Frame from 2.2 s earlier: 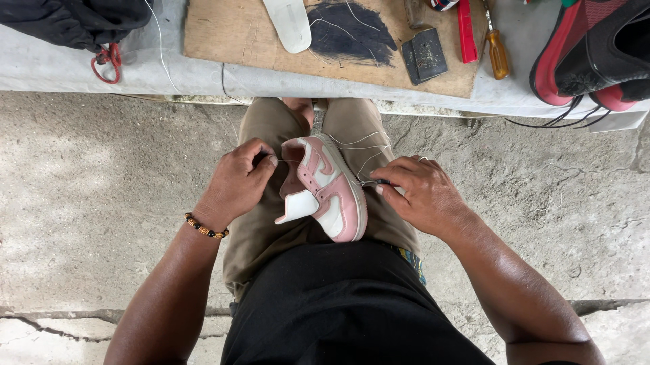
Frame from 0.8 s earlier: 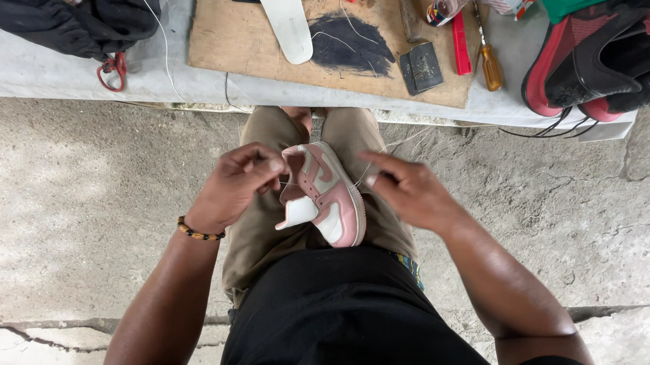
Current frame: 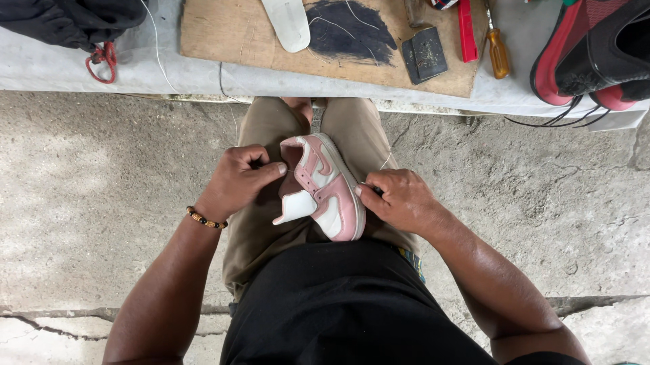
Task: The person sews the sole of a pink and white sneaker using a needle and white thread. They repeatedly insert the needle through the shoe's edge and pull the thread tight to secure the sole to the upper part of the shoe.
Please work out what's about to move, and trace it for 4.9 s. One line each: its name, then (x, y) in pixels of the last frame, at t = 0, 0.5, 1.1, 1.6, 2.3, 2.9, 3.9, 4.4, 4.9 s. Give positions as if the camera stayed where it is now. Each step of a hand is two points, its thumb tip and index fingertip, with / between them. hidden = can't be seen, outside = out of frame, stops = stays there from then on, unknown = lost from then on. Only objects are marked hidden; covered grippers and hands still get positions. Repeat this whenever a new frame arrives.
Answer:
red and black handled sewing awl: (375, 189) (385, 197) (379, 199) (367, 199) (365, 188) (370, 187) (367, 191) (377, 187) (397, 197)
white thread: (385, 163) (377, 170) (377, 170) (377, 170) (245, 169) (290, 179) (384, 164) (374, 171) (371, 176)
left hand: (289, 169)/(272, 177) (317, 154)/(321, 168) (328, 173)/(330, 182) (333, 171)/(334, 185) (322, 162)/(310, 165) (276, 168)/(278, 163) (323, 193)/(334, 184) (324, 194)/(330, 184) (320, 186)/(324, 174)
right hand: (360, 188)/(373, 195) (381, 199)/(368, 183) (376, 200)/(360, 188) (370, 197)/(361, 199) (365, 199)/(364, 193) (368, 193)/(363, 185) (362, 199)/(366, 188) (360, 196)/(378, 188) (385, 186)/(373, 188)

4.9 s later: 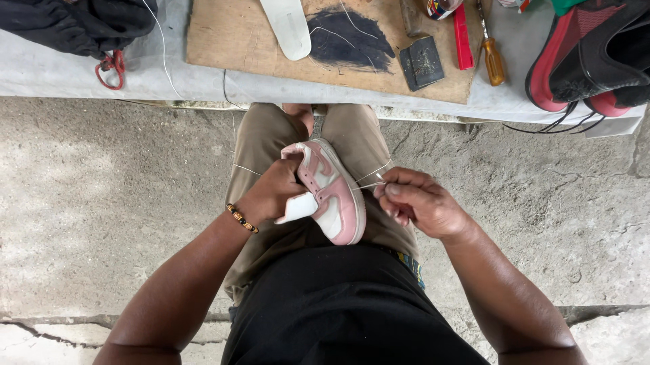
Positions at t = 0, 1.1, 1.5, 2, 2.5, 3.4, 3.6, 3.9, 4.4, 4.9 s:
red and black handled sewing awl: (396, 201) (382, 189) (392, 191) (552, 92) (377, 188) (394, 184) (388, 204) (384, 207) (374, 206) (360, 204)
white thread: (371, 180) (372, 177) (373, 182) (392, 157) (388, 150) (382, 164) stops
left hand: (321, 191)/(325, 178) (271, 164)/(271, 162) (273, 161)/(272, 163) (258, 150)/(258, 165) (300, 191)/(300, 181) (292, 145)/(294, 154) (315, 159)/(321, 173) (325, 168)/(332, 178) (327, 170)/(332, 184) (334, 170)/(336, 188)
right hand: (385, 190)/(373, 192) (380, 193)/(376, 183) (390, 191)/(377, 189) (580, 67)/(551, 32) (364, 194)/(362, 182) (382, 191)/(374, 190) (377, 205)/(366, 190) (375, 208)/(363, 195) (377, 206)/(363, 203) (364, 209)/(363, 208)

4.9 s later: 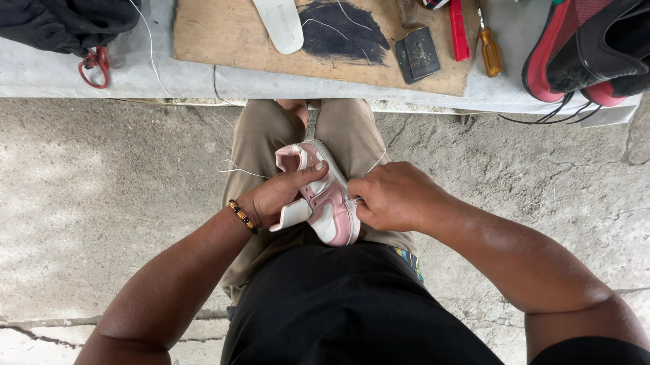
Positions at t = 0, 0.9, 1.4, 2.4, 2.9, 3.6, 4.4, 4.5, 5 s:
red and black handled sewing awl: (356, 200) (367, 186) (363, 191) (384, 184) (383, 191) (378, 184) (465, 156) (493, 133) (385, 181)
white thread: (378, 161) (280, 175) (378, 160) (371, 166) (370, 171) (367, 171) (387, 163) (392, 157) (365, 174)
left hand: (330, 166)/(332, 184) (271, 171)/(273, 175) (320, 193)/(318, 184) (317, 193)/(319, 183) (277, 163)/(271, 158) (263, 155)/(257, 154) (264, 144)/(263, 151) (258, 142)/(264, 146) (290, 182)/(296, 173)
right hand: (361, 205)/(360, 203) (368, 192)/(361, 186) (359, 196)/(362, 188) (359, 202)/(378, 185) (380, 192)/(368, 186) (372, 189)/(366, 177) (471, 133)/(438, 136) (507, 103)/(470, 105) (375, 178)/(358, 154)

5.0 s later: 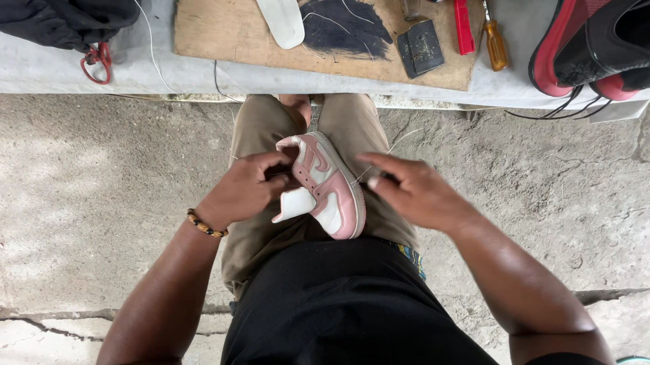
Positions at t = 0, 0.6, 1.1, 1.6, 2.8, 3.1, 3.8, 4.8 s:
red and black handled sewing awl: (387, 178) (374, 190) (387, 193) (382, 202) (355, 202) (360, 195) (379, 182) (370, 189)
white thread: (366, 171) (385, 163) (379, 168) (379, 168) (379, 168) (379, 168) (277, 171) (387, 164)
left hand: (291, 180)/(297, 170) (292, 170)/(273, 172) (300, 138)/(313, 156) (325, 159)/(332, 171) (333, 163)/(334, 186) (330, 147)/(332, 176) (257, 170)/(259, 169) (327, 193)/(334, 187)
right hand: (376, 176)/(360, 151) (359, 188)/(374, 199) (383, 195)/(370, 185) (376, 204)/(363, 190) (364, 209)/(362, 207) (363, 202)/(364, 194) (374, 192)/(367, 186) (364, 197)/(368, 188)

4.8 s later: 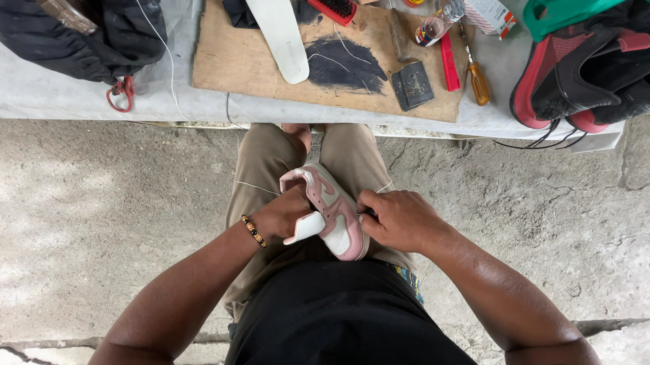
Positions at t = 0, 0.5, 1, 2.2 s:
red and black handled sewing awl: (368, 212) (373, 212) (389, 203) (378, 205)
white thread: (383, 189) (385, 187) (372, 194) (362, 205)
left hand: (326, 216)/(333, 210) (322, 216)/(330, 204) (319, 216)/(328, 204) (266, 178)/(255, 180)
right hand: (362, 219)/(366, 211) (362, 219)/(376, 211) (362, 217)/(392, 206) (373, 210)/(366, 200)

